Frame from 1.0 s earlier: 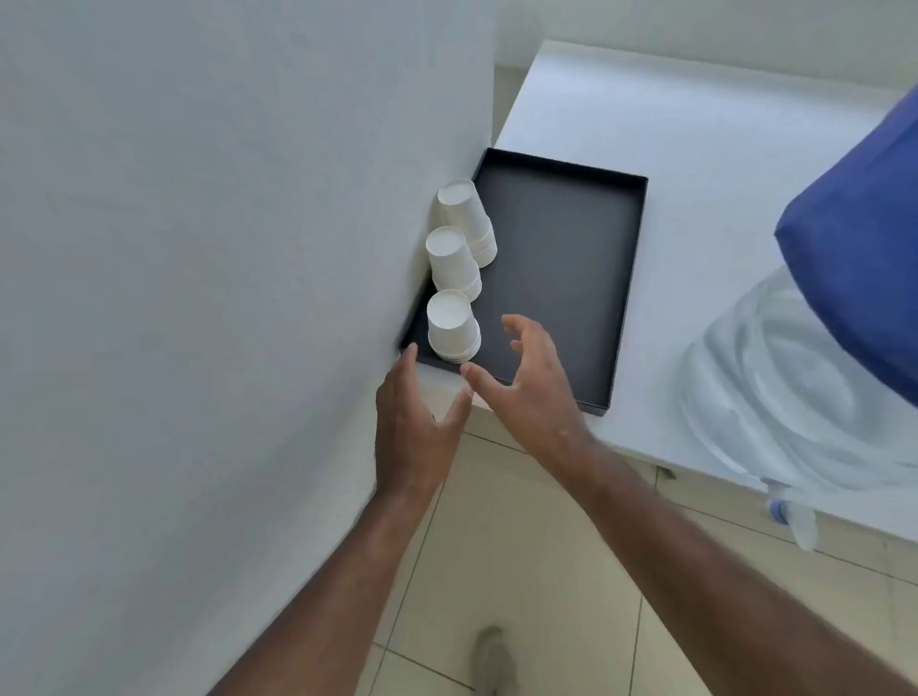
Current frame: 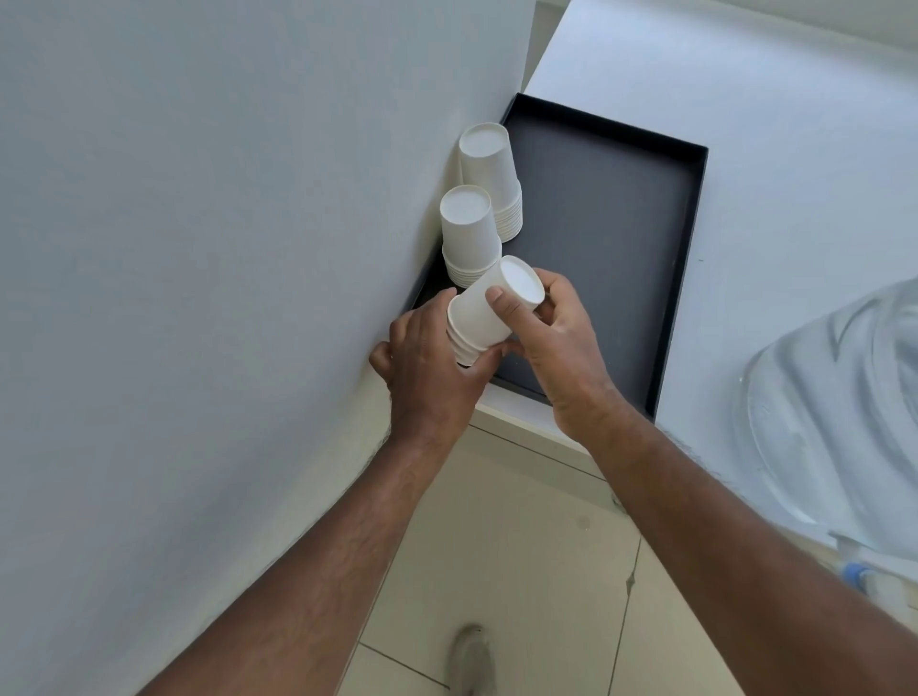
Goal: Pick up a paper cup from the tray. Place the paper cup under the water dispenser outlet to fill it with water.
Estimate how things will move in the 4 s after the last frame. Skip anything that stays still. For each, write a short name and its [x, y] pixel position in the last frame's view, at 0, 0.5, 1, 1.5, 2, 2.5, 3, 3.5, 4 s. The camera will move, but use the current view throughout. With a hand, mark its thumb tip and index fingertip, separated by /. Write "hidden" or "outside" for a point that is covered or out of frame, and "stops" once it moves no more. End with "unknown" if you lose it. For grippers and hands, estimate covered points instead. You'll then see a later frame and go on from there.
white paper cup: [498, 300] [496, 300] [599, 298] [748, 536] outside [827, 639] [842, 604] stops
white dispenser tap lever: [886, 594] [886, 594] [886, 594] [886, 594] [886, 594] [886, 594] [898, 594] [906, 602] [897, 598]
left hand: [505, 341]/[454, 291] [500, 349]/[461, 308] [498, 370]/[427, 312] [766, 521]/[699, 456] outside/[916, 667] [883, 657]/[905, 579] [906, 609]/[888, 569] [911, 597]/[911, 586] [906, 593]/[901, 580]
right hand: [494, 290]/[513, 277] [480, 295]/[511, 252] [597, 324]/[644, 295] [715, 591]/[759, 541] outside/[878, 684] [774, 629]/[811, 610] [786, 598]/[829, 571] [795, 603]/[843, 571] [795, 605]/[843, 573]

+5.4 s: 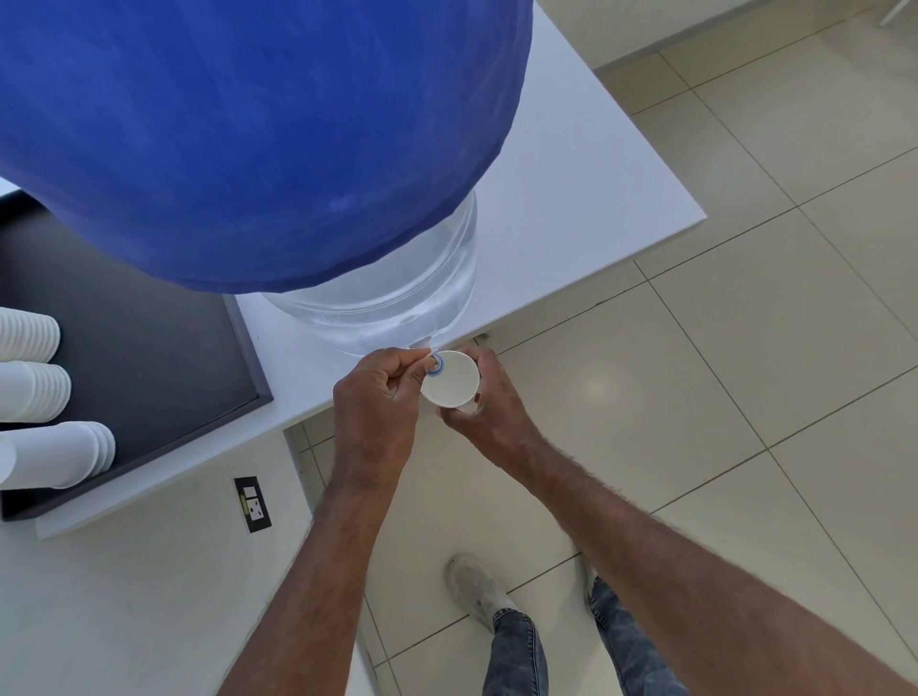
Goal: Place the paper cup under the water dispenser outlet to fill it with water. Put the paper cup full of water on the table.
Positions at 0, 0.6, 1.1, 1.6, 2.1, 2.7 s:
white paper cup: [450, 382] [453, 382] [466, 381] [585, 337] [620, 164] [591, 115]
left hand: [426, 358]/[426, 346] [426, 364]/[427, 351] [439, 399]/[436, 379] [537, 334]/[538, 311] [567, 199]/[539, 169] [538, 173]/[506, 144]
right hand: [439, 407]/[453, 360] [442, 407]/[454, 359] [452, 408]/[468, 360] [569, 364]/[591, 311] [604, 188]/[625, 142] [579, 140]/[597, 95]

